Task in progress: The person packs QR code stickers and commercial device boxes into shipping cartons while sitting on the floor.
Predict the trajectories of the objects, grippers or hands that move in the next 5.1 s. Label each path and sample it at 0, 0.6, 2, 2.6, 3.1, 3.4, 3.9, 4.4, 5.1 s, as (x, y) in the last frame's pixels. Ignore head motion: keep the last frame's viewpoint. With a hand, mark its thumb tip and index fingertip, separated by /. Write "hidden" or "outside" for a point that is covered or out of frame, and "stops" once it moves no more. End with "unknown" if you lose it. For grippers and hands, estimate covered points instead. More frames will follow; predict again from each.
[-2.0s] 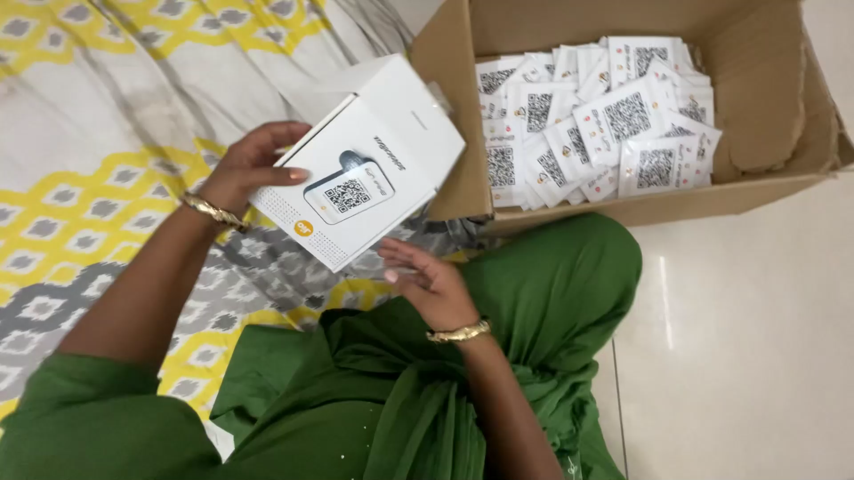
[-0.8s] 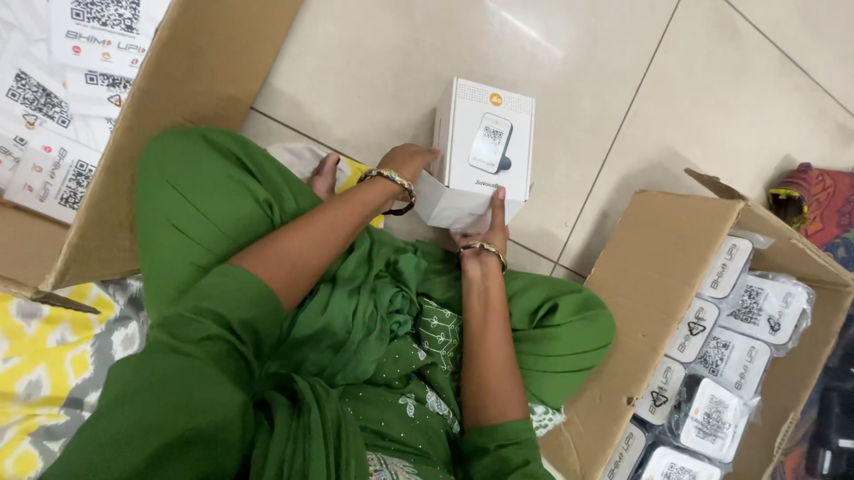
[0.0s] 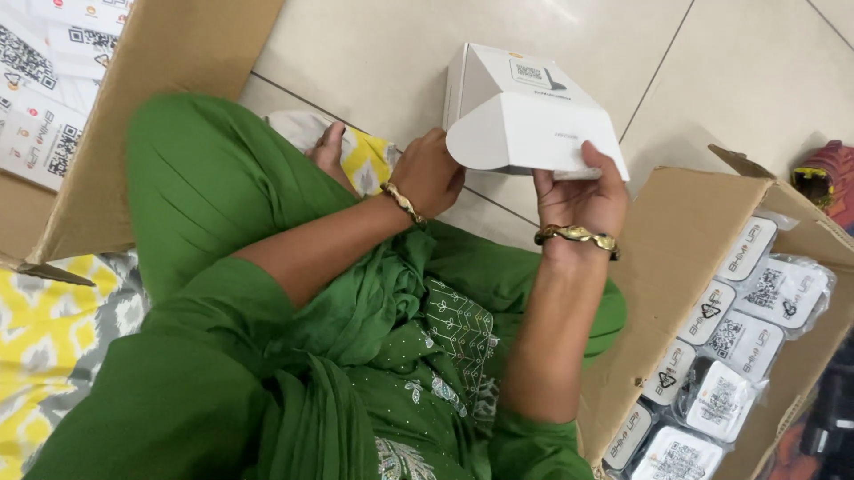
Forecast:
white JioVoiceBox product box: (527, 113) (496, 139) (431, 127) (428, 157) stops
plastic-wrapped QR speaker device: (718, 400) (718, 400) (718, 400) (718, 400) (700, 449) (702, 446) (723, 444) (640, 315) (437, 158)
left hand: (458, 173)/(454, 164) (458, 174)/(444, 170) (426, 179)/(448, 120) (702, 438)/(699, 423) (718, 456)/(678, 436) (728, 473)/(678, 421) (738, 462)/(709, 432) (665, 289)/(651, 276) (474, 123)/(455, 110)
right hand: (594, 149)/(586, 131) (554, 52)/(570, 28) (492, 175)/(514, 137) outside outside (742, 479)/(744, 477) (733, 479)/(737, 469) (650, 391)/(651, 372) (408, 205)/(400, 203)

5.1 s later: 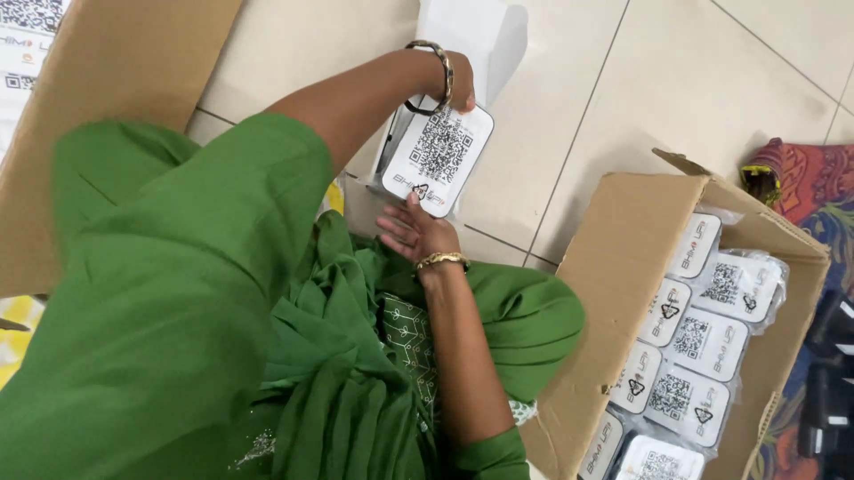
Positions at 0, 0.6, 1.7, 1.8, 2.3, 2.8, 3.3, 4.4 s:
white JioVoiceBox product box: (434, 140) (434, 140) (434, 140) (434, 140) (434, 140) (434, 140) (453, 165) (460, 157)
plastic-wrapped QR speaker device: (438, 153) (447, 120) (477, 132) (477, 132) (477, 132) hidden hidden hidden
white QR code sticker: hidden hidden outside outside outside (455, 128) (446, 156) (442, 179)
left hand: (470, 111)/(450, 101) (432, 173)/(456, 95) (31, 40)/outside (1, 43)/outside (103, 22)/outside (420, 175)/(420, 112) (419, 201)/(430, 151) (425, 155)/(463, 74)
right hand: (414, 197)/(406, 198) (458, 172)/(486, 143) outside (0, 20)/outside outside (466, 157)/(495, 138) (581, 58)/(523, 81) (493, 187)/(534, 122)

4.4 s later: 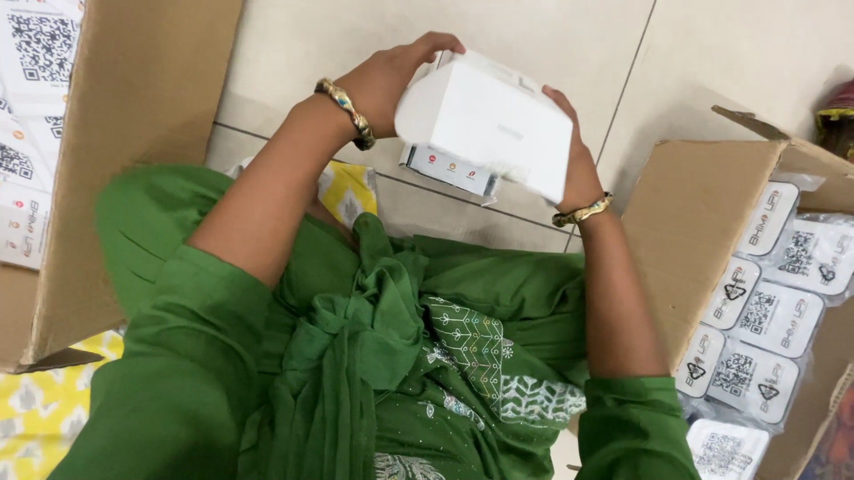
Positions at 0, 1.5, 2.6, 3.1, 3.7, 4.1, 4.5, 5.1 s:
white JioVoiceBox product box: (474, 133) (470, 116) hidden hidden hidden hidden hidden hidden
left hand: (431, 141)/(462, 46) (415, 163)/(431, 135) (388, 142)/(381, 105) (386, 201)/(387, 152) (371, 186)/(382, 164) (376, 205)/(381, 170) (382, 236)/(378, 201) (381, 224)/(381, 189)
right hand: (509, 167)/(549, 90) (470, 185)/(478, 157) (458, 143)/(466, 114) (416, 202)/(426, 176) (430, 195)/(437, 181) (428, 195)/(436, 177) (409, 210)/(412, 186) (411, 203)/(417, 179)

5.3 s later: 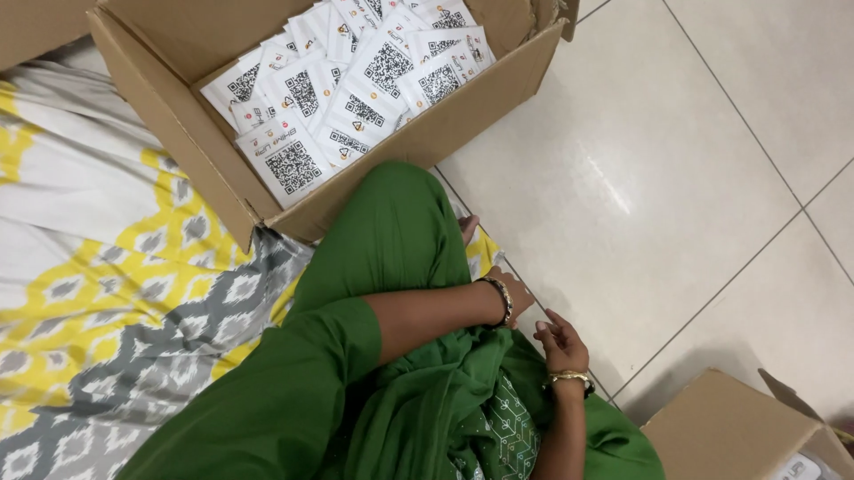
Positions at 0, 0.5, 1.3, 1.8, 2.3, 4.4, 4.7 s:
white JioVoiceBox product box: hidden hidden hidden hidden hidden (149, 307) (137, 293)
left hand: (513, 330)/(525, 303) (514, 327)/(520, 304) (510, 318)/(525, 292) (510, 315)/(524, 289) (507, 312)/(521, 287) (207, 193)/(201, 174) (126, 284)/(37, 273)

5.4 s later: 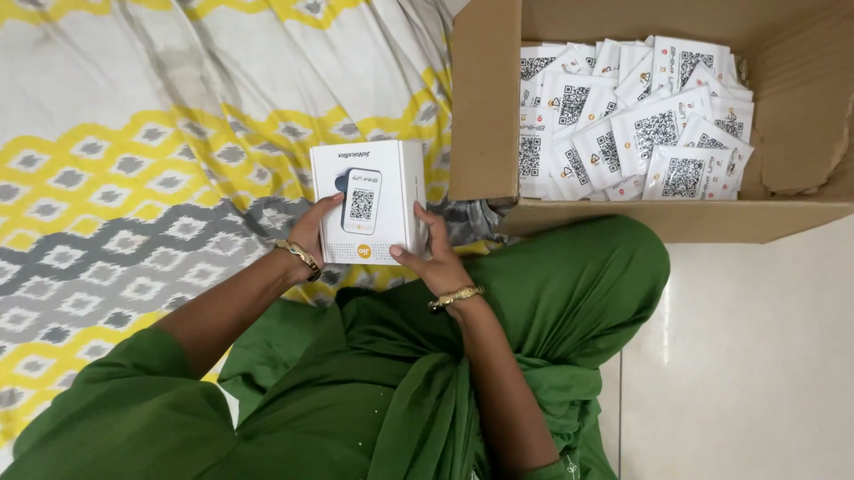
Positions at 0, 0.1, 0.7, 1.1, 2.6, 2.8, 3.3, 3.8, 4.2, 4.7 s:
white JioVoiceBox product box: (367, 203) (391, 187) (795, 477) (665, 443) (694, 453) (681, 443) (656, 437) stops
left hand: (338, 196)/(356, 203) (354, 183)/(374, 188) (842, 425)/outside (663, 423)/(710, 384) (619, 449)/(639, 447) (622, 449)/(639, 447) (614, 446)/(624, 441) (607, 447)/(620, 441) (608, 455)/(613, 439) (604, 462)/(607, 436)
right hand: (392, 254)/(417, 208) (416, 252)/(446, 204) outside (652, 471)/(616, 456) outside (705, 459)/(727, 456) (661, 449)/(702, 434) (659, 451)/(702, 439) (673, 461)/(709, 439) (672, 459)/(714, 435)

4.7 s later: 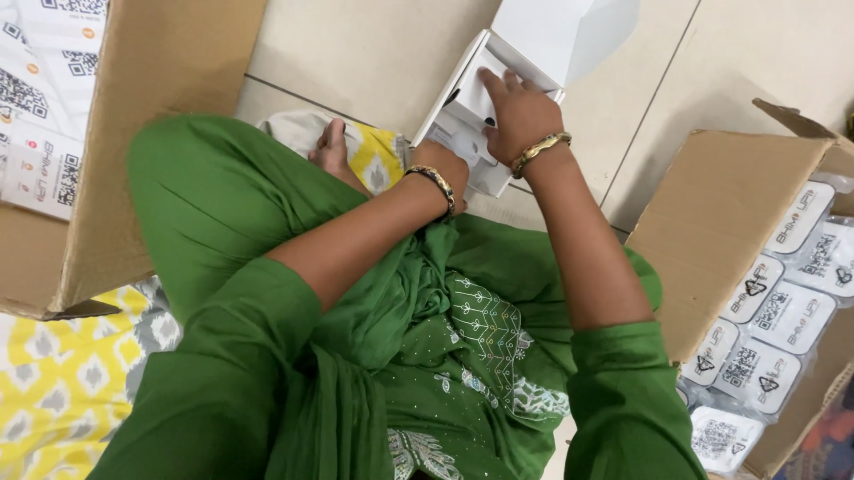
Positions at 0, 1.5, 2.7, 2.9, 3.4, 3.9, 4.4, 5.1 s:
white JioVoiceBox product box: (486, 113) (496, 116) (484, 176) stops
plastic-wrapped QR speaker device: (722, 439) (722, 439) (799, 441) (803, 432) (789, 402) (803, 419) (706, 291) (478, 133)
left hand: (460, 208)/(446, 182) (462, 202)/(461, 170) (755, 420)/(717, 416) (766, 412)/(721, 409) (781, 403)/(753, 404) (777, 425)/(742, 404) (704, 216)/(675, 216) (516, 94)/(505, 73)
right hand: (488, 134)/(485, 68) (479, 127)/(494, 78) (826, 446)/(816, 438) (816, 430)/(815, 432) (792, 391)/(792, 400) (817, 419)/(807, 416) (702, 332)/(716, 304) (456, 181)/(456, 172)

